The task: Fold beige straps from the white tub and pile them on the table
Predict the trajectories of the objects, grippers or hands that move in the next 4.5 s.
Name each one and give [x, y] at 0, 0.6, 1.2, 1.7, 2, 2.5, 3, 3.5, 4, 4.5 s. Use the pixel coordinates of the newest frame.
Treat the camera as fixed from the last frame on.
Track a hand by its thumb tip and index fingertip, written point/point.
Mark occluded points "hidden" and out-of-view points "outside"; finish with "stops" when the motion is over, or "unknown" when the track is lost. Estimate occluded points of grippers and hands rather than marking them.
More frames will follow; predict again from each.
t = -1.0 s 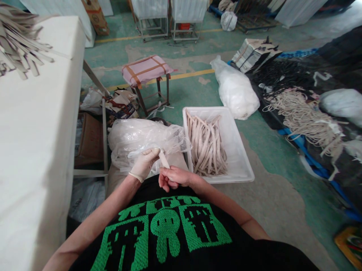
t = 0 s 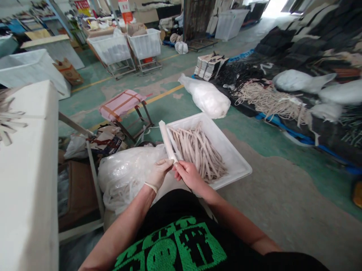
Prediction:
beige strap: [169, 147] [170, 169] [165, 169] [164, 174] [166, 171] [166, 173] [168, 192] [146, 182] [172, 185] [183, 177]
clear plastic sleeve: [166, 138] [168, 166] [163, 166] [161, 170] [164, 170] [164, 173] [167, 190] [152, 190] [167, 207] [181, 179]
left hand: [171, 159]/[170, 163] [168, 165]/[167, 166] [161, 163]/[160, 165] [158, 164]/[157, 165] [161, 166]/[161, 167] [161, 170]/[162, 169] [156, 163]/[166, 165] [128, 144]/[135, 141] [168, 181]/[169, 172] [180, 194]/[179, 189]
right hand: [174, 168]/[175, 176] [172, 174]/[172, 182] [168, 176]/[169, 184] [169, 180]/[170, 189] [167, 179]/[166, 170] [165, 172]/[161, 171] [176, 186]/[176, 197] [181, 190]/[182, 198] [164, 158]/[158, 163] [194, 159]/[186, 167]

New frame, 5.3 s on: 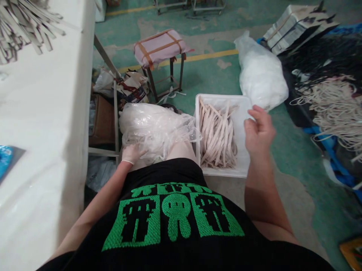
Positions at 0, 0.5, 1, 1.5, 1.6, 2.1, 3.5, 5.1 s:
clear plastic sleeve: hidden [139, 136] [159, 137] [171, 118] [175, 119] [176, 115] [55, 123] hidden
left hand: [146, 151]/[141, 147] [141, 139]/[140, 144] [167, 148]/[163, 152] [171, 152]/[166, 154] [171, 152]/[169, 152] [172, 152]/[168, 151] [39, 138]/[51, 135] unknown
right hand: [246, 122]/[248, 112] [189, 142]/[185, 142] [157, 128]/[153, 133] [168, 74]/[161, 86] [179, 59]/[169, 71] [189, 57]/[183, 66] unknown

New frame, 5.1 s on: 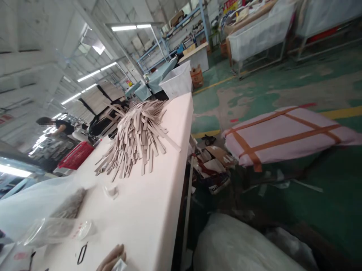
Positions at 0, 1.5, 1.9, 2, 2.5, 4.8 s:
clear plastic sleeve: hidden hidden hidden hidden [151, 192] outside
large tied bundle of beige straps: [136, 135] [144, 141] [141, 141] [140, 142] [133, 159] [112, 190]

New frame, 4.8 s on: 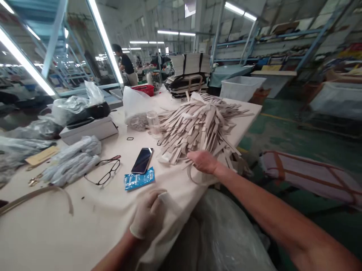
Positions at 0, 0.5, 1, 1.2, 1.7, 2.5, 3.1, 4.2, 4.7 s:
clear plastic sleeve: [173, 205] [182, 229] [195, 260] [212, 253] outside outside outside outside outside
handful of beige straps: [192, 162] [214, 230] outside outside hidden hidden hidden hidden hidden

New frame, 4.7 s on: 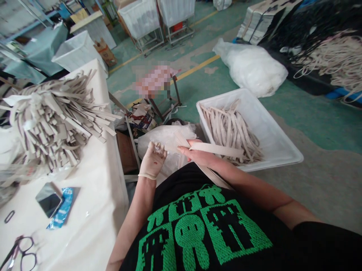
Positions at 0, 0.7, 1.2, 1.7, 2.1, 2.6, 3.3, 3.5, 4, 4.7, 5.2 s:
clear plastic sleeve: [158, 147] [160, 145] [154, 140] [146, 130] [157, 134] [155, 132] [137, 118] [135, 115] [170, 151] [179, 151] [172, 149]
handful of beige straps: [209, 162] [206, 170] [211, 158] [218, 162] [216, 162] [209, 163] [207, 160] [207, 161] [217, 179] [211, 170] [212, 163]
beige strap: [167, 148] [168, 147] [169, 145] [171, 144] [173, 144] [169, 144] [157, 134] [159, 134] [179, 156] [182, 153] [176, 151]
left hand: [153, 141]/[156, 144] [157, 141]/[161, 142] [155, 138]/[159, 138] [159, 133]/[162, 134] [162, 134]/[166, 134] [161, 133]/[164, 133] [142, 117]/[146, 118] [140, 119]/[145, 119] [164, 145]/[166, 144] [170, 144]/[178, 145] [165, 142]/[169, 140]
right hand: [178, 148]/[183, 154] [177, 150]/[182, 154] [179, 148]/[183, 155] [183, 152]/[186, 156] [183, 151]/[185, 157] [180, 150]/[183, 158] [176, 147]/[179, 154] [178, 150]/[179, 155] [190, 162]/[194, 167] [185, 157]/[188, 161] [184, 156]/[188, 162]

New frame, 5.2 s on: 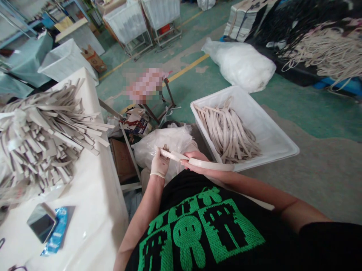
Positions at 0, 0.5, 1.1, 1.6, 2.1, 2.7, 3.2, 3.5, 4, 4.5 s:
clear plastic sleeve: [169, 154] [164, 155] [170, 158] [171, 161] [176, 168] [177, 173] [190, 160] [189, 151] [188, 154] [189, 155]
handful of beige straps: [210, 166] [214, 168] [210, 179] [212, 181] [212, 173] [244, 149] [218, 155] [220, 160] [223, 153] [225, 152]
beige strap: [173, 156] [164, 155] [170, 158] [172, 161] [177, 170] [173, 170] [189, 157] [189, 149] [188, 152] [187, 153]
left hand: [161, 147]/[165, 146] [162, 150]/[165, 148] [169, 152]/[173, 150] [171, 151]/[175, 151] unknown
right hand: [182, 161]/[186, 167] [180, 153]/[179, 150] [178, 165]/[175, 166] [178, 170]/[175, 172] [179, 165]/[175, 165] [208, 158]/[212, 159] [185, 145]/[188, 144] [194, 127]/[191, 126] [186, 148]/[193, 150] [192, 151]/[193, 151]

